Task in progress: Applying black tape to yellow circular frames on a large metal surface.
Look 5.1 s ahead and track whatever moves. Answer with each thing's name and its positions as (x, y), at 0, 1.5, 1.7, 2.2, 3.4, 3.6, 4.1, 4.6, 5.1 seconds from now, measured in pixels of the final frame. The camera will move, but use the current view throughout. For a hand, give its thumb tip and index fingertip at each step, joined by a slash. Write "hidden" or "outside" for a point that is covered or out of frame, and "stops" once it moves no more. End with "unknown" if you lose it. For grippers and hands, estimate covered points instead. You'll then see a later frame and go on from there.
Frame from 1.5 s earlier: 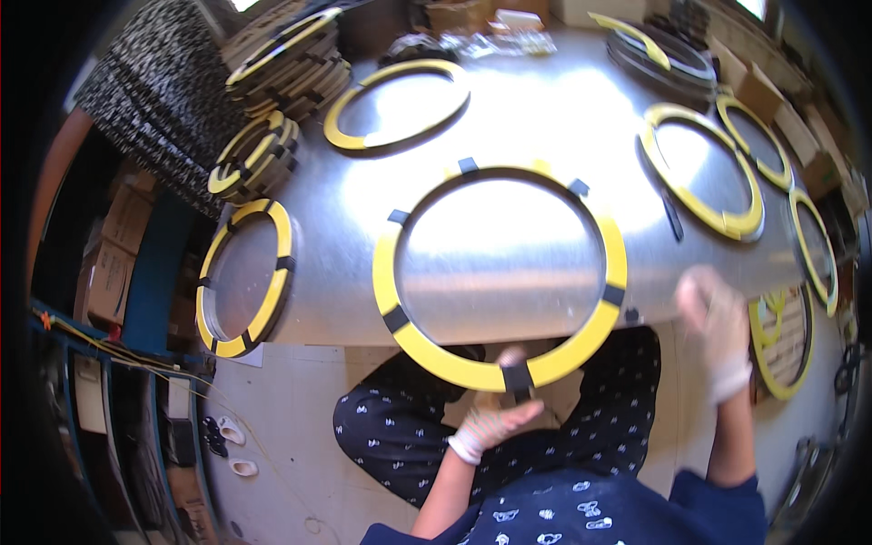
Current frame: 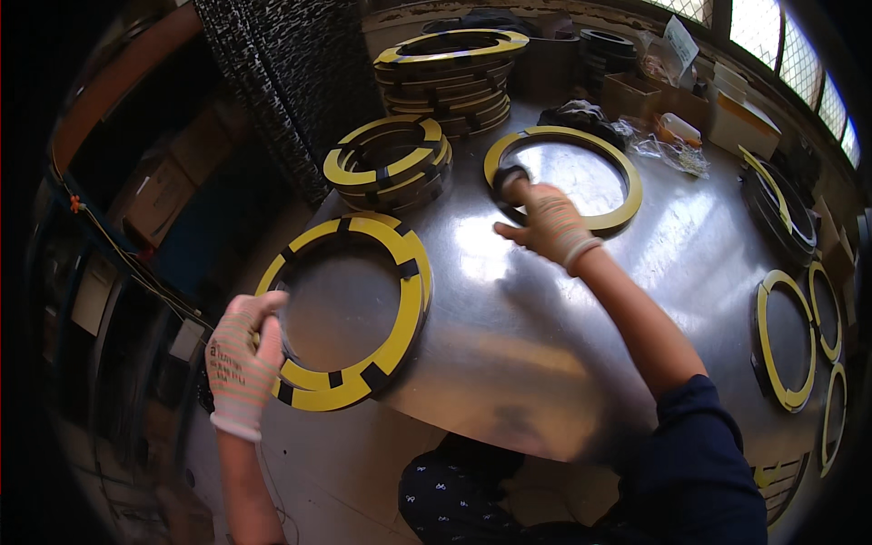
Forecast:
metal ring with loose yellow segments: (563, 180) (644, 379) (637, 375) (655, 395) (683, 440) stops
roll of black tape: (511, 187) (746, 412) (733, 366) (669, 473) (663, 542) (644, 544) outside (607, 524) (651, 481)
left hand: (268, 316)/(277, 300) (592, 481)/(635, 457) (581, 473)/(622, 456) (592, 485)/(631, 462) outside/(670, 544) outside outside (647, 495)/(654, 488) (643, 492)/(657, 476)
right hand: (497, 229)/(518, 198) (710, 434)/(737, 401) (719, 392)/(732, 372) (656, 498)/(670, 472) outside outside outside (601, 544)/(605, 533) (656, 524)/(670, 500)

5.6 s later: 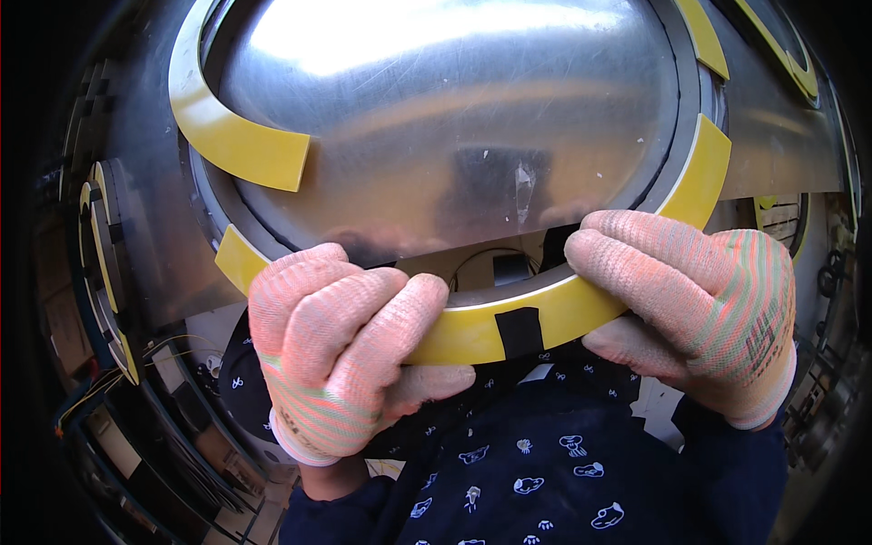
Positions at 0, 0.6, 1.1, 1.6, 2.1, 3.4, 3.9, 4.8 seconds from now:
metal ring with loose yellow segments: (447, 143) (442, 148) (442, 154) (436, 135) (441, 174) (426, 183) (422, 169) (427, 182)
roll of black tape: (512, 270) hidden hidden hidden (526, 349) (497, 229) (531, 342) (579, 451)
left hand: (489, 403)/(422, 287) (447, 424)/(415, 327) (415, 301)/(442, 271) (413, 278)/(444, 262) (425, 333)/(453, 307) (396, 340)/(439, 307) (393, 333)/(416, 298) (389, 354)/(410, 314)
right hand: (595, 343)/(592, 250) (595, 348)/(596, 253) (603, 330)/(601, 248) (537, 312)/(562, 254) (494, 381)/(491, 334) (494, 318)/(465, 244) (591, 502)/(556, 393) outside/(481, 443)

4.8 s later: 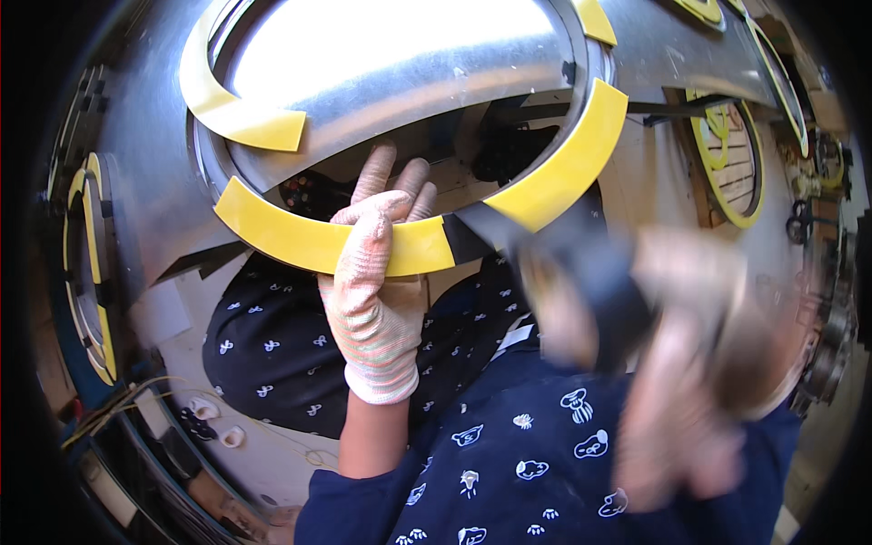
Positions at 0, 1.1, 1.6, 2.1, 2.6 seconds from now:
metal ring with loose yellow segments: (403, 104) (400, 33) (390, 59) stops
roll of black tape: (583, 293) (452, 227) (448, 221) (445, 203) (451, 202)
black-handled knife: hidden outside outside outside (512, 285)
left hand: (380, 228)/(396, 200) (479, 243)/(401, 212) (469, 233)/(425, 174) (474, 207)/(437, 166) (484, 208)/(451, 161)
right hand: (537, 361)/(482, 283) (630, 21)/outside outside (620, 9)/(621, 3) (519, 284)/(501, 303)

